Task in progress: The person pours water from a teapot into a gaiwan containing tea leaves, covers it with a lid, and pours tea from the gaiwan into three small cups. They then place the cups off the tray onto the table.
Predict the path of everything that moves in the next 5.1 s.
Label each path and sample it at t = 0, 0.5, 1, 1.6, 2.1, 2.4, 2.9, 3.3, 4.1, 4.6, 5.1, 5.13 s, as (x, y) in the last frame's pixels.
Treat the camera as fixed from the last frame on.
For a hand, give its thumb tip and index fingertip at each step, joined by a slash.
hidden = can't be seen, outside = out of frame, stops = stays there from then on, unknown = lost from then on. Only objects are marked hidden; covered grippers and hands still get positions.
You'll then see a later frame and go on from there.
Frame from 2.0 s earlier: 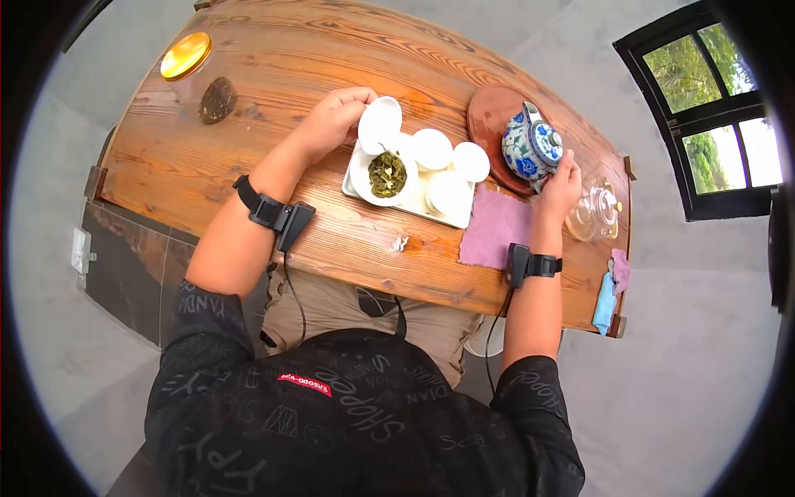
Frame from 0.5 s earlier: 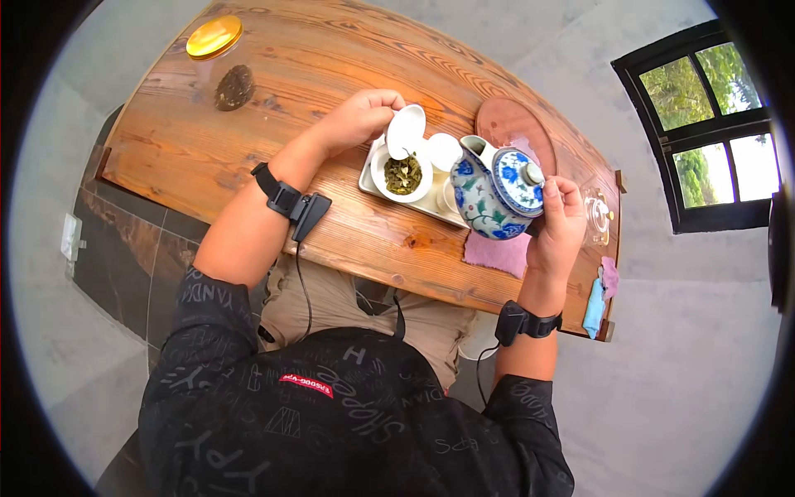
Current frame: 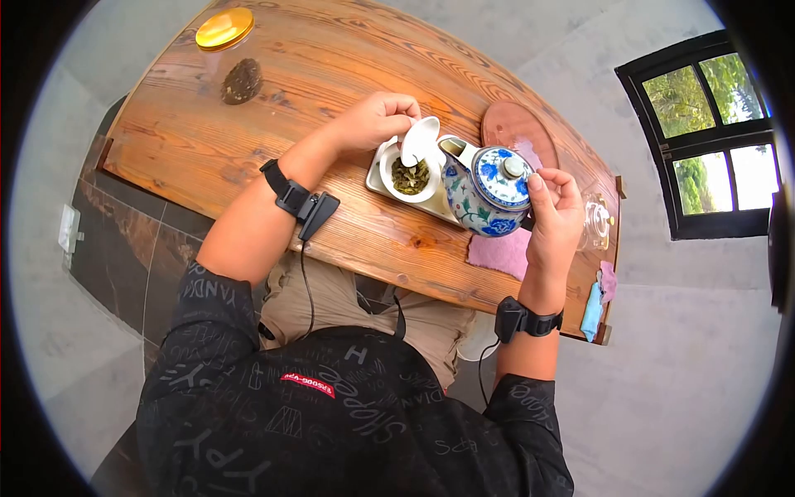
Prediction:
blue floral porcelain teapot: (489, 189) (488, 189) (495, 190) (503, 192) (506, 191) (510, 190) (511, 189) (508, 190) (500, 188) (549, 158) (542, 162) (541, 163)
right hand: (531, 174)/(539, 169) (530, 172)/(538, 169) (537, 179)/(545, 173) (541, 177)/(551, 174) (546, 177)/(555, 173) (548, 172)/(558, 170) (549, 171)/(559, 168) (541, 174)/(553, 170) (535, 168)/(545, 167) (593, 169)/(581, 170) (576, 172)/(571, 179) (574, 172)/(570, 179)

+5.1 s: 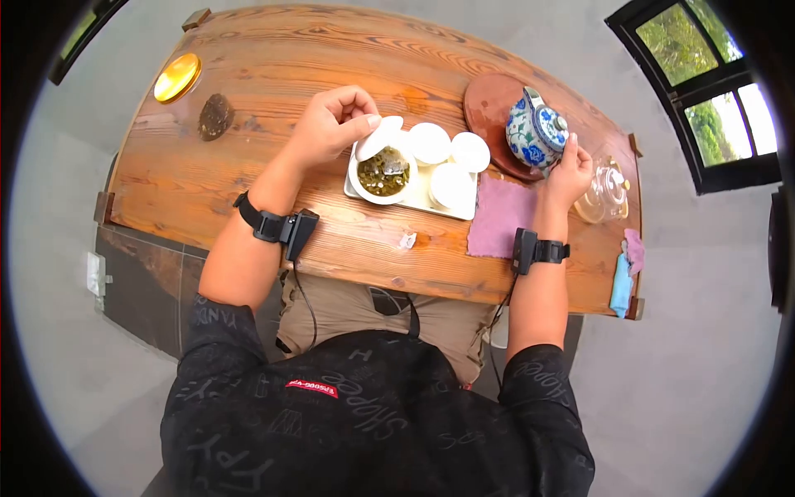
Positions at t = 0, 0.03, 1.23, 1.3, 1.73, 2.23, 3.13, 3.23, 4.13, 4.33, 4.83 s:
white gaiwan lid: (379, 137) (380, 138) (397, 171) (396, 172) (389, 171) (395, 172) (392, 171) (392, 171) (383, 170) (380, 165) (385, 144)
white gaiwan bowl: (383, 173) (383, 173) (383, 173) (383, 173) (383, 173) (383, 173) (383, 173) (383, 173) (379, 174) (376, 170) (379, 148)
left hand: (378, 120)/(374, 118) (378, 122)/(374, 119) (394, 177)/(401, 160) (393, 178)/(400, 161) (388, 173)/(393, 157) (394, 173)/(398, 159) (393, 179)/(390, 153) (391, 183)/(386, 155) (384, 198)/(382, 164) (382, 193)/(380, 160) (389, 176)/(383, 135)

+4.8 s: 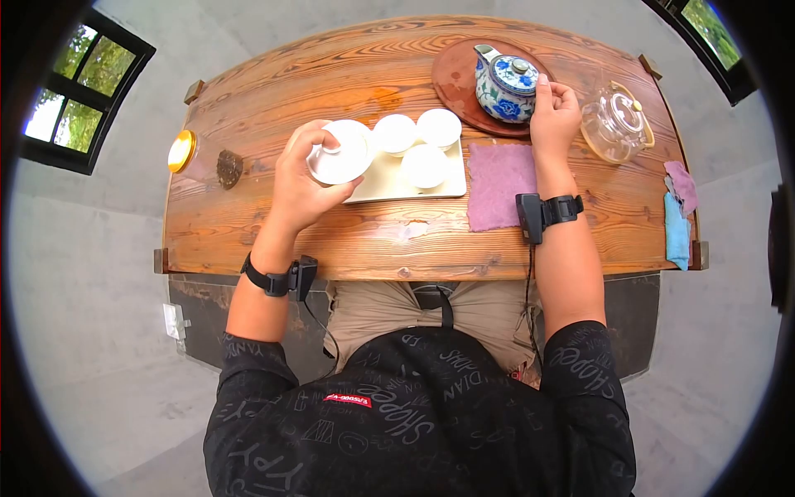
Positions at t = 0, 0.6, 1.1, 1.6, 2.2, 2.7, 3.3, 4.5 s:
white gaiwan lid: (339, 150) (342, 145) (359, 127) (368, 122) (375, 121) (415, 109) (427, 110) (408, 147)
white gaiwan bowl: (342, 155) (345, 150) (363, 132) (374, 127) (380, 126) (426, 114) (438, 115) (420, 151)
left hand: (355, 177)/(332, 144) (357, 169)/(337, 137) (370, 154)/(360, 119) (371, 148)/(370, 110) (375, 144)/(377, 108) (409, 129)/(424, 94) (414, 129)/(436, 96) (391, 162)/(419, 130)

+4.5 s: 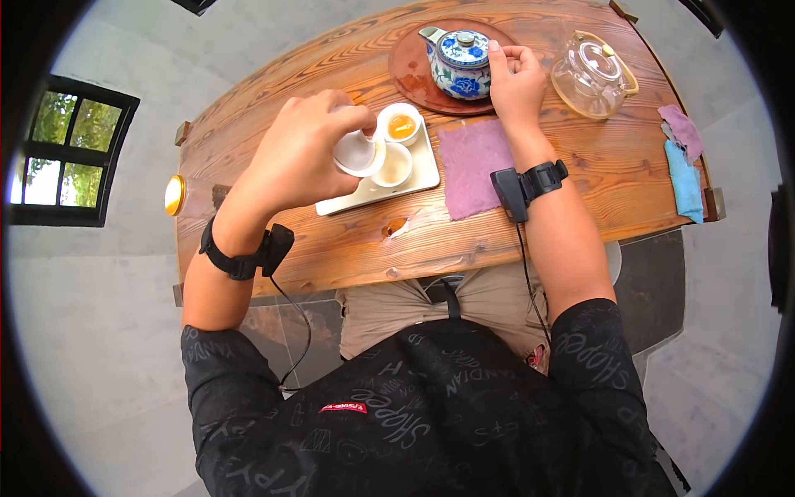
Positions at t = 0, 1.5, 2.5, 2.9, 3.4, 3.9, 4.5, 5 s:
white gaiwan lid: (355, 152) (365, 158) (370, 161) (370, 162) (370, 159) (365, 156) stops
white gaiwan bowl: (364, 154) (372, 162) (375, 167) (372, 171) (371, 168) (366, 167) stops
left hand: (344, 170)/(361, 133) (347, 175)/(377, 137) (355, 169)/(396, 139) (345, 173)/(389, 145) (342, 170)/(388, 141) (338, 167)/(385, 135) (337, 168)/(384, 136) unknown

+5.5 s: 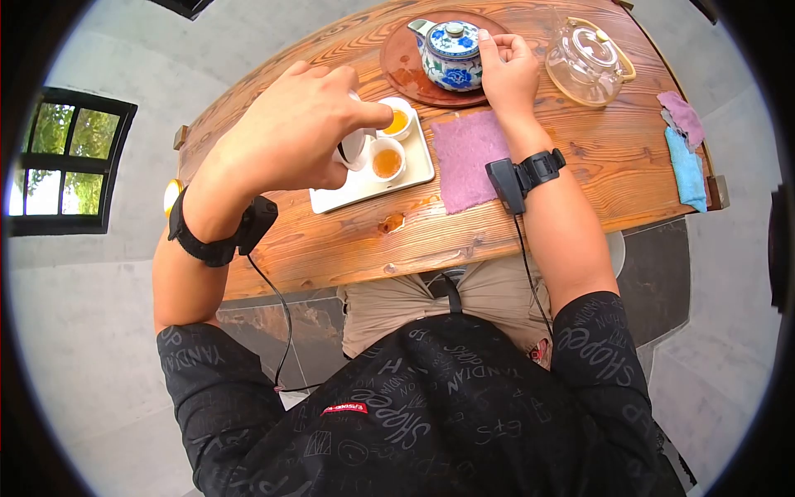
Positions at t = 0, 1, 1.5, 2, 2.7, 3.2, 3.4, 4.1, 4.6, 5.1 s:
white gaiwan lid: (352, 145) (370, 123) (368, 118) (360, 117) (334, 126) (297, 130) (285, 154) (312, 183) stops
white gaiwan bowl: (354, 158) (370, 137) (368, 132) (361, 131) (335, 136) (301, 134) (289, 159) (319, 186) stops
left hand: (327, 157)/(371, 124) (348, 134)/(387, 106) (350, 131)/(385, 102) (342, 131)/(374, 104) (319, 140)/(352, 107) (300, 154)/(301, 116) (299, 175)/(274, 146) (331, 199)/(297, 178) (336, 199)/(303, 178) (336, 207)/(302, 177)

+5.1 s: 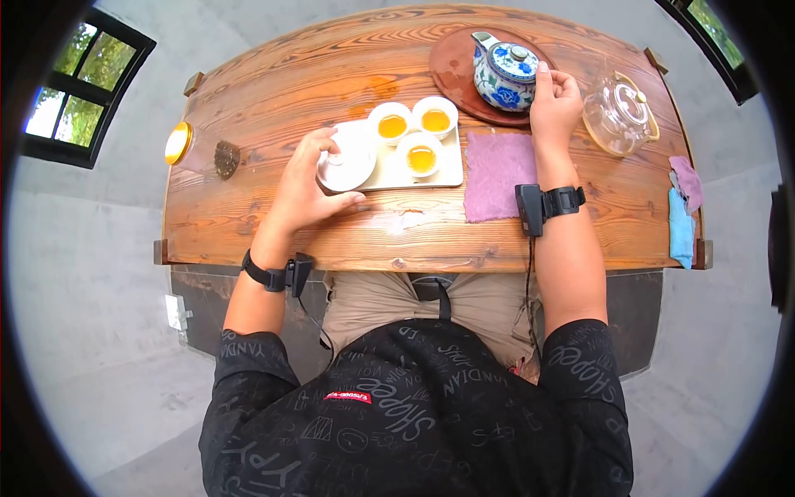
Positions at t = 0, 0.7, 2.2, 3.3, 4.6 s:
blue floral porcelain teapot: (506, 76) (508, 76) (508, 77) (501, 73) (457, 71)
white gaiwan lid: (344, 162) (344, 158) (341, 125) stops
left hand: (359, 190)/(334, 152) (343, 161)/(330, 146) (340, 126)/(336, 112) (333, 115)/(344, 113) (321, 103)/(324, 105)
right hand: (540, 63)/(541, 74) (541, 64)/(542, 76) (543, 65)/(543, 76) (532, 53)/(542, 58) (378, 130)/(377, 89)

